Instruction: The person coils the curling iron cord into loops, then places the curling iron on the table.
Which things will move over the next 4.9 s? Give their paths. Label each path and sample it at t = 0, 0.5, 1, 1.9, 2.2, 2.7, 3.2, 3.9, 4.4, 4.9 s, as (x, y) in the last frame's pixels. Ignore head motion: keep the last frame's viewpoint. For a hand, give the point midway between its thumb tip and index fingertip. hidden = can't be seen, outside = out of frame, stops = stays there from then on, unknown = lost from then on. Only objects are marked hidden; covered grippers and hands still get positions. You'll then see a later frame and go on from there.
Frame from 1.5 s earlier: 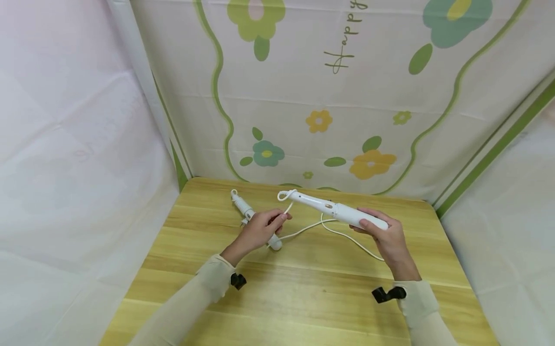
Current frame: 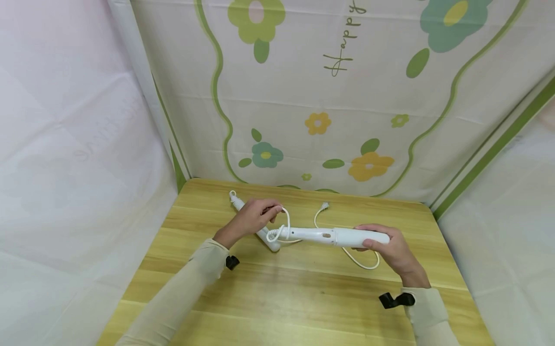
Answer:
white curling iron with cord: (336, 236) (340, 217) (332, 220) (332, 214) (325, 222) (331, 235) (340, 221) (338, 209) (333, 228) (331, 239)
left hand: (282, 214) (289, 228) (288, 231) (279, 231) (277, 219) (281, 215) (297, 223) (293, 231) (286, 218) (288, 210)
right hand: (360, 238) (365, 223) (357, 226) (351, 220) (347, 226) (355, 237) (368, 225) (363, 218) (355, 231) (358, 238)

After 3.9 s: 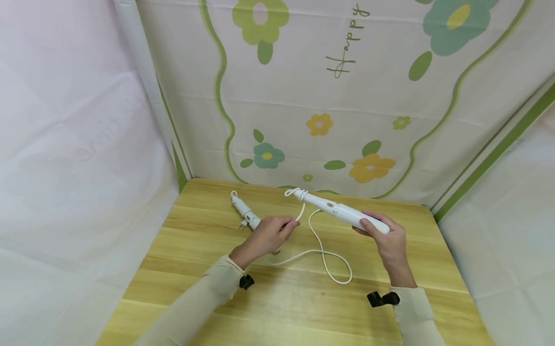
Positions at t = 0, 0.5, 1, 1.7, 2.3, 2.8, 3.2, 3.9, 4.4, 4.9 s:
white curling iron with cord: (340, 210) (334, 229) (333, 240) (344, 220) (332, 221) (328, 234) (334, 243) (338, 225) (334, 218) (334, 219)
left hand: (294, 231) (288, 218) (290, 211) (298, 233) (294, 234) (292, 225) (294, 227) (301, 224) (302, 220) (297, 227)
right hand: (365, 219) (356, 232) (359, 239) (371, 224) (356, 226) (352, 235) (359, 240) (367, 226) (361, 222) (356, 223)

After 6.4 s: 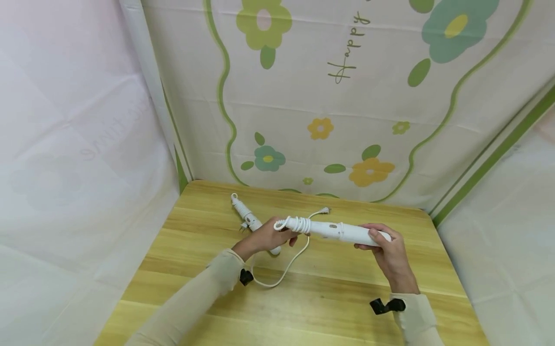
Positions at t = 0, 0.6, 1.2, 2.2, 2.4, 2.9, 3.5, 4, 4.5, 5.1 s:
white curling iron with cord: (338, 232) (334, 224) (331, 232) (338, 232) (339, 231) (337, 228) (333, 225) (335, 221) (328, 237) (330, 244)
left hand: (302, 237) (305, 233) (296, 228) (299, 232) (305, 234) (308, 235) (304, 231) (301, 234) (297, 220) (298, 225)
right hand: (369, 230) (362, 228) (352, 234) (368, 232) (369, 231) (364, 231) (359, 232) (357, 230) (351, 242) (357, 244)

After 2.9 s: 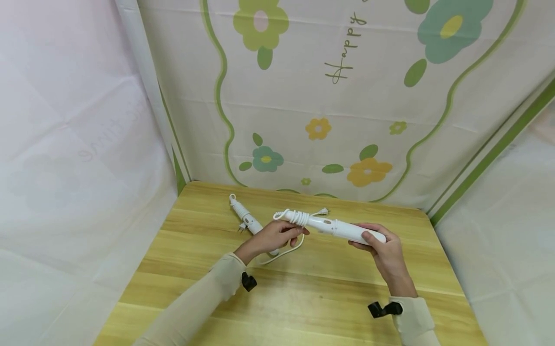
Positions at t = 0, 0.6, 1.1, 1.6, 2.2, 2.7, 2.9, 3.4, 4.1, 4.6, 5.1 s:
white curling iron with cord: (335, 228) (331, 225) (333, 221) (326, 237) (328, 244) (331, 224) (332, 221) (330, 222) (324, 236) (331, 243) (335, 227)
left hand: (306, 235) (303, 231) (300, 234) (295, 220) (296, 225) (302, 235) (302, 234) (300, 238) (293, 218) (301, 229) (308, 235)
right hand: (362, 230) (357, 232) (356, 230) (349, 241) (355, 243) (360, 230) (360, 228) (356, 230) (348, 239) (360, 242) (364, 231)

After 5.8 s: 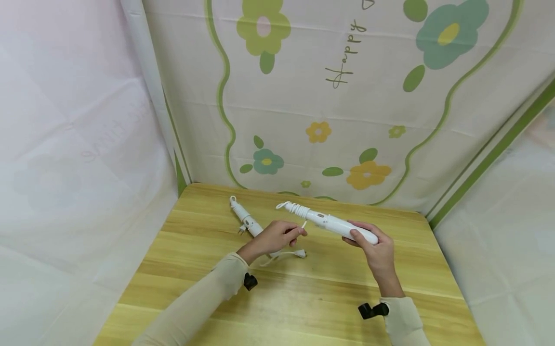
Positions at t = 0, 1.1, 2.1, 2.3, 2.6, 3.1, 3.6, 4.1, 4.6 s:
white curling iron with cord: (330, 223) (328, 241) (330, 220) (330, 220) (331, 220) (334, 221) (322, 248) (334, 234) (331, 223)
left hand: (304, 236) (303, 220) (310, 228) (310, 228) (308, 231) (301, 228) (297, 224) (302, 234) (311, 234)
right hand: (354, 230) (355, 241) (357, 228) (356, 227) (356, 227) (355, 228) (348, 244) (366, 233) (359, 229)

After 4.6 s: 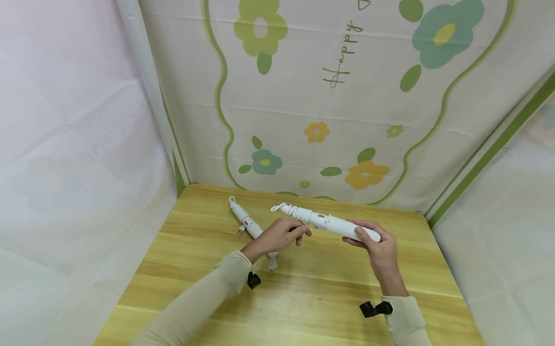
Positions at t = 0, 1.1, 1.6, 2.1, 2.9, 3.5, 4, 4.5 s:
white curling iron with cord: (330, 223) (323, 242) (326, 250) (330, 235) (324, 228) (313, 253) (319, 251) (326, 239)
left hand: (310, 234) (299, 234) (304, 239) (310, 239) (306, 239) (303, 250) (308, 247) (315, 232)
right hand: (357, 228) (347, 240) (357, 243) (361, 235) (347, 234) (339, 249) (341, 259) (341, 256)

